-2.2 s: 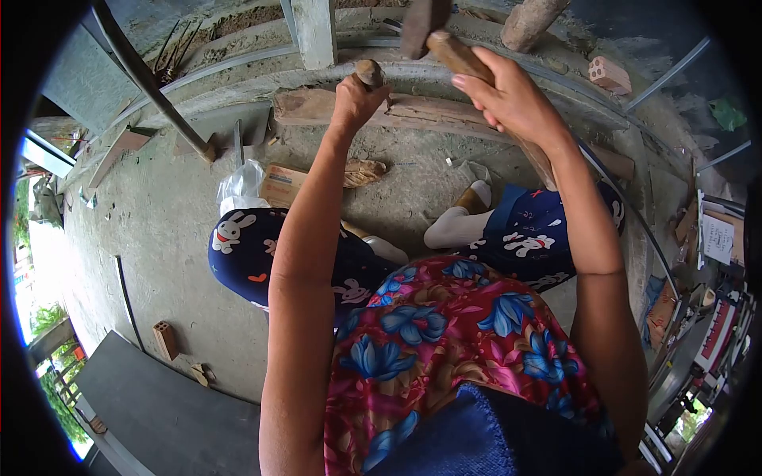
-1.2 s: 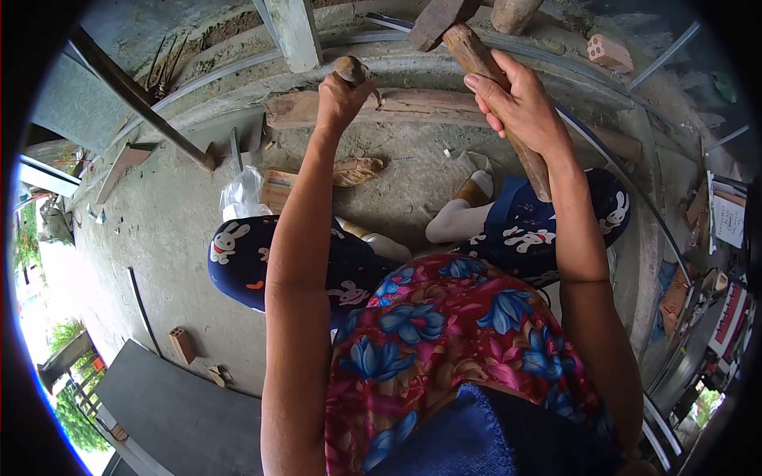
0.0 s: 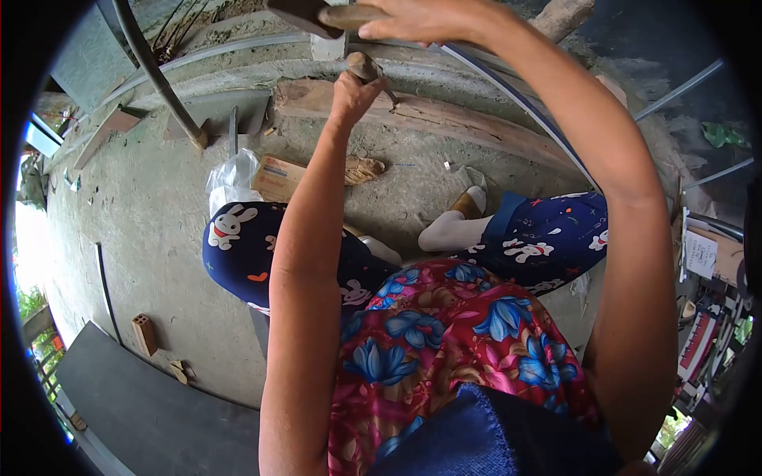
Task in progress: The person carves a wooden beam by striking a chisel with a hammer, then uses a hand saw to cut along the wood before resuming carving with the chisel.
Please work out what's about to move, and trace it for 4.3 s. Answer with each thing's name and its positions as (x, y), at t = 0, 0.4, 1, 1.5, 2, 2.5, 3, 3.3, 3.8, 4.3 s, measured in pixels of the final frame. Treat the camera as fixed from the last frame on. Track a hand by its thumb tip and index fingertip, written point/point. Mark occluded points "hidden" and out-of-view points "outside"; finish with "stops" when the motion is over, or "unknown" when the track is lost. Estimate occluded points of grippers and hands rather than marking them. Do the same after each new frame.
hammer with wooden handle: (351, 17) (378, 32) (425, 50) (548, 140) (553, 135) (536, 145) (541, 146) (536, 153) stops
chisel with wooden handle: (368, 74) (370, 75) (369, 76) (394, 73) (376, 74) (379, 75) (396, 69) (384, 72) stops
left hand: (386, 81)/(377, 77) (388, 82)/(378, 79) (387, 82)/(379, 80) (412, 79)/(399, 72) (388, 87)/(386, 71) (388, 85)/(387, 72) (405, 79)/(404, 69) (394, 80)/(392, 69) (390, 84)/(388, 73) (390, 86)/(387, 74)
right hand: (349, 32)/(353, 17) (393, 50)/(400, 32) (434, 69)/(446, 62) (553, 160)/(557, 154) (555, 155)/(560, 151) (540, 164)/(541, 161) (545, 164)/(545, 159) (542, 171)/(543, 166) stops

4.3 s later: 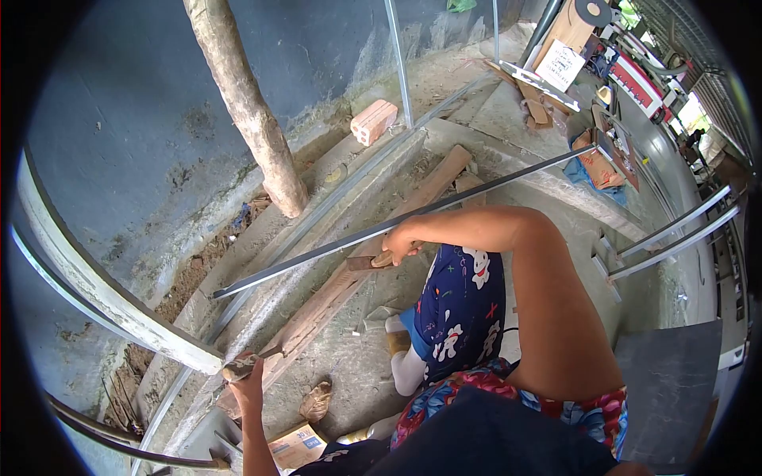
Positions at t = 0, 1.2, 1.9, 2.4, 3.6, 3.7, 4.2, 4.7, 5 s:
hammer with wooden handle: (382, 259) (328, 251) (329, 248) (341, 253) (275, 325) (275, 327) (255, 349) (236, 376) (228, 373)
left hand: (259, 362)/(250, 356) (248, 353)/(238, 343) (248, 353)/(240, 344) (257, 357)/(247, 347) (262, 364)/(253, 359) stops
right hand: (397, 267)/(396, 258) (344, 253)/(344, 240) (343, 253)/(344, 240) (361, 259)/(359, 246) (264, 342)/(270, 331) (264, 342)/(272, 332) (253, 370)/(254, 350) (246, 388)/(244, 367) (239, 390)/(238, 367)

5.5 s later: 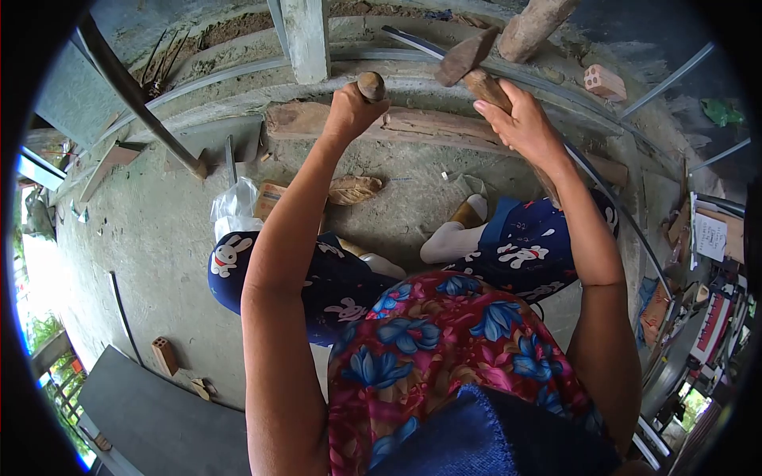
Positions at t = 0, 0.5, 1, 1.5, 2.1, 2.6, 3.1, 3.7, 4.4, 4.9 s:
hammer with wooden handle: (493, 95) (508, 99) (500, 99) (444, 33) (403, 58) (435, 84) (498, 97) hidden hidden hidden
chisel with wooden handle: (373, 92) (371, 93) (373, 94) (369, 90) (372, 89) (368, 92) (367, 90) (368, 92) (399, 110) (406, 124)
left hand: (385, 103)/(370, 94) (385, 105)/(377, 93) (385, 106)/(376, 95) (385, 105)/(373, 98) (386, 103)/(375, 95) (385, 103)/(376, 94) (383, 102)/(382, 92) (384, 100)/(386, 91) (412, 120)/(413, 108) (417, 135)/(420, 120)
right hand: (475, 103)/(490, 104) (489, 102)/(500, 110) (479, 105)/(491, 112) (405, 48)/(418, 32) (392, 81)/(409, 58) (426, 109)/(447, 95) (494, 125)/(499, 107) (641, 176)/(644, 170) (589, 220)/(594, 215) (546, 231)/(549, 225)

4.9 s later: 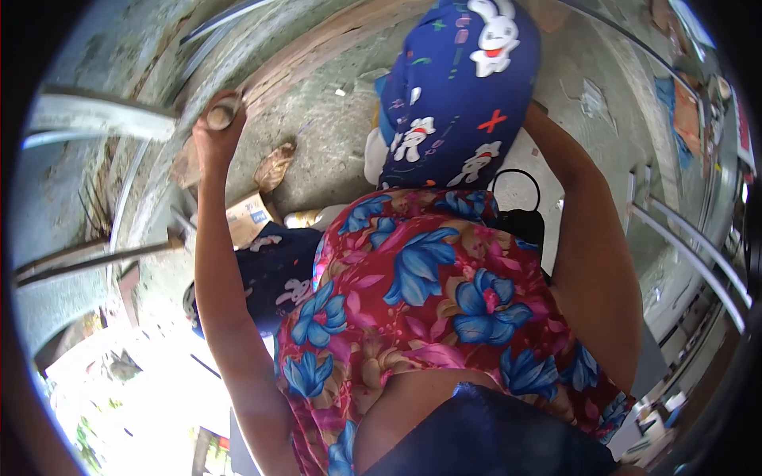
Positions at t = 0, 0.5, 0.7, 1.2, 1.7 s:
chisel with wooden handle: (225, 111) (224, 88) (212, 93) (211, 83) (205, 90)
left hand: (242, 108)/(234, 94) (238, 94)/(220, 85) (225, 99)/(212, 98) (221, 91)/(209, 92) (223, 97)/(205, 102)
right hand: (489, 74)/(491, 65) outside unknown

